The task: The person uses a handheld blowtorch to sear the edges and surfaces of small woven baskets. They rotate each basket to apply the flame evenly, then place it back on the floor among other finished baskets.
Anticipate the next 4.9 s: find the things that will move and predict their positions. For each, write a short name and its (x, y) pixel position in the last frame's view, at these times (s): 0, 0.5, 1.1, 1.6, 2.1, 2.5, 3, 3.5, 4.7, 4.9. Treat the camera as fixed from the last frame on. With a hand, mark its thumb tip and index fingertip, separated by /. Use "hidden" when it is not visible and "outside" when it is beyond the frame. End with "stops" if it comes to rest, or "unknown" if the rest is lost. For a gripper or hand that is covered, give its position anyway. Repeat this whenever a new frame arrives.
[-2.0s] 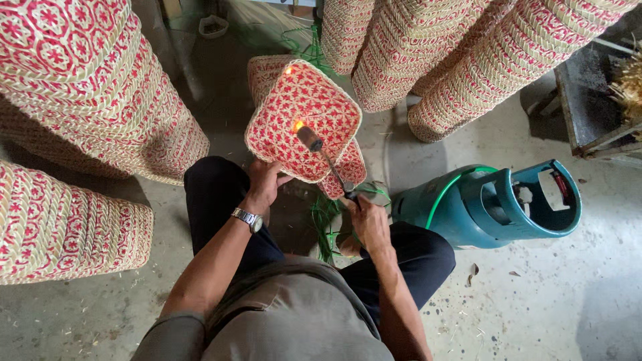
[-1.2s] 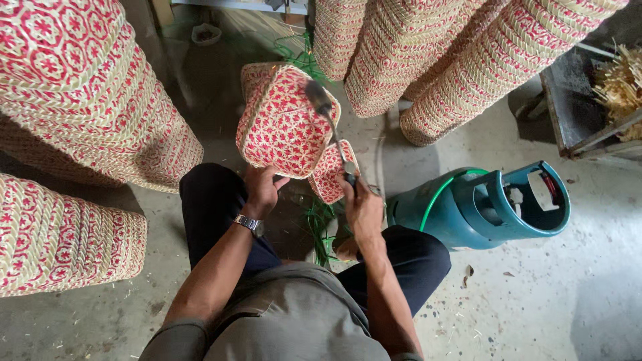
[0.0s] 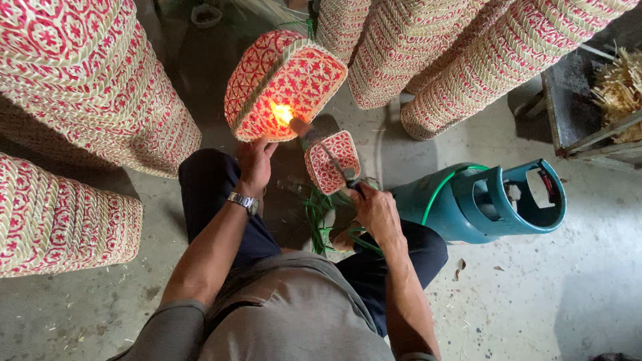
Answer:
large red-patterned woven basket: (285, 87) (300, 94) (309, 101) (293, 93) (299, 107) (313, 122) (316, 122) (276, 78) (285, 83) (284, 90)
handheld gas blowtorch: (330, 156) (330, 137) (335, 143) (339, 166) (358, 148) (339, 137) (341, 140) (354, 177) (393, 157) (395, 155)
left hand: (264, 135)/(261, 122) (275, 145)/(273, 132) (278, 147)/(277, 134) (268, 140)/(264, 123) (274, 149)/(274, 136) (279, 151)/(284, 148) (276, 146)/(280, 139) (248, 116)/(252, 112) (235, 65)/(221, 82) (238, 64)/(224, 77)
right hand: (349, 190)/(355, 187) (346, 180)/(353, 173) (352, 182)/(358, 179) (363, 198)/(367, 192) (371, 189)/(381, 181) (357, 181)/(361, 175) (354, 183)/(361, 179) (374, 213)/(375, 213) (409, 195)/(405, 218) (410, 194)/(406, 217)

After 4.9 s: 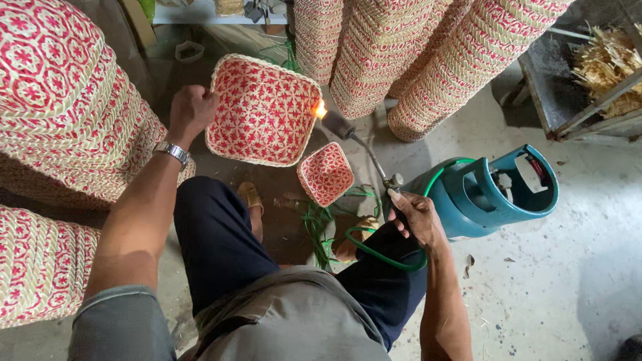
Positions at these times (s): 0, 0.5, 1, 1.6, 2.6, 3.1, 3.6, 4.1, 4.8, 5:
large red-patterned woven basket: (263, 110) (257, 122) (254, 120) (254, 117) (275, 136) (265, 137) (253, 115) (243, 96) (240, 74) (242, 75)
handheld gas blowtorch: (372, 157) (363, 158) (361, 158) (351, 162) (356, 151) (376, 149) (379, 145) (374, 148) (349, 157) (352, 160)
left hand: (216, 92)/(205, 106) (231, 86)/(219, 92) (255, 87)/(246, 84) (264, 113)/(231, 92) (248, 141)/(256, 133) (216, 120)/(224, 124) (209, 116)/(213, 118) (217, 122)/(213, 102) (203, 110)/(221, 95) (200, 108)/(217, 92)
right hand: (391, 193)/(392, 215) (386, 190)/(388, 213) (382, 190)/(384, 212) (374, 194)/(375, 210) (379, 180)/(382, 196) (406, 178)/(407, 191) (410, 178)/(411, 199) (404, 182)/(405, 201) (371, 193)/(372, 210) (374, 192)/(377, 211)

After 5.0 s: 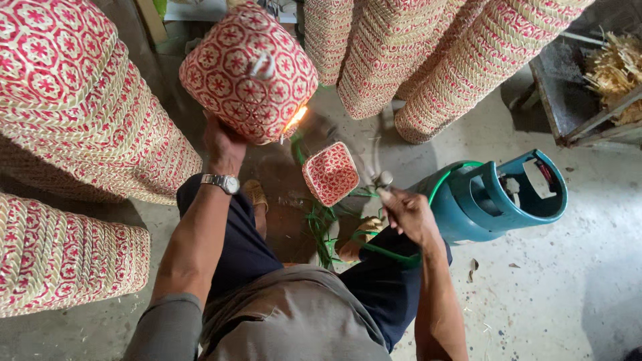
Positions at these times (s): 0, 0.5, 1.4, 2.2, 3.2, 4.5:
large red-patterned woven basket: (250, 74) (248, 82) (262, 102) (268, 108) (250, 91) (265, 107)
handheld gas blowtorch: (359, 162) (367, 155) (357, 146) (348, 147) (352, 155) (388, 124)
left hand: (207, 107)/(224, 91) (196, 94)/(213, 93) (218, 99)/(226, 110) (241, 117)/(253, 120) (207, 101)/(214, 101) (208, 103)/(214, 104)
right hand: (381, 195)/(383, 215) (398, 188)/(398, 206) (388, 178)/(390, 195) (371, 180)/(378, 195) (385, 188)/(385, 205) (414, 161)/(414, 183)

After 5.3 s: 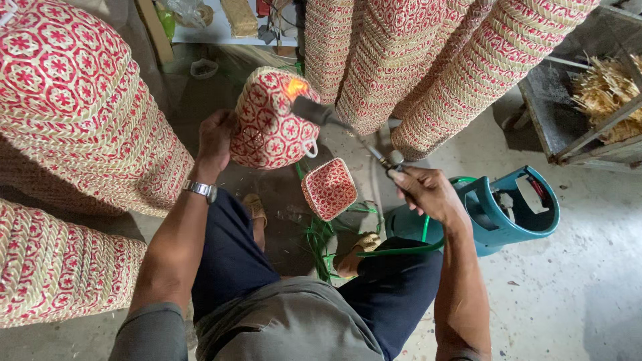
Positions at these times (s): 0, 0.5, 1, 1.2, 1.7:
large red-patterned woven basket: (274, 117) (259, 106) (251, 93) (264, 101) (272, 121)
handheld gas blowtorch: (367, 144) (378, 146) (363, 170) (345, 172) (378, 175)
left hand: (232, 115)/(241, 117) (209, 110)/(218, 107) (212, 113)/(222, 105) (231, 113)/(241, 108) (229, 132)/(235, 129)
right hand: (396, 174)/(400, 194) (407, 181)/(411, 203) (388, 198)/(389, 214) (374, 199)/(376, 212) (397, 204)/(396, 223)

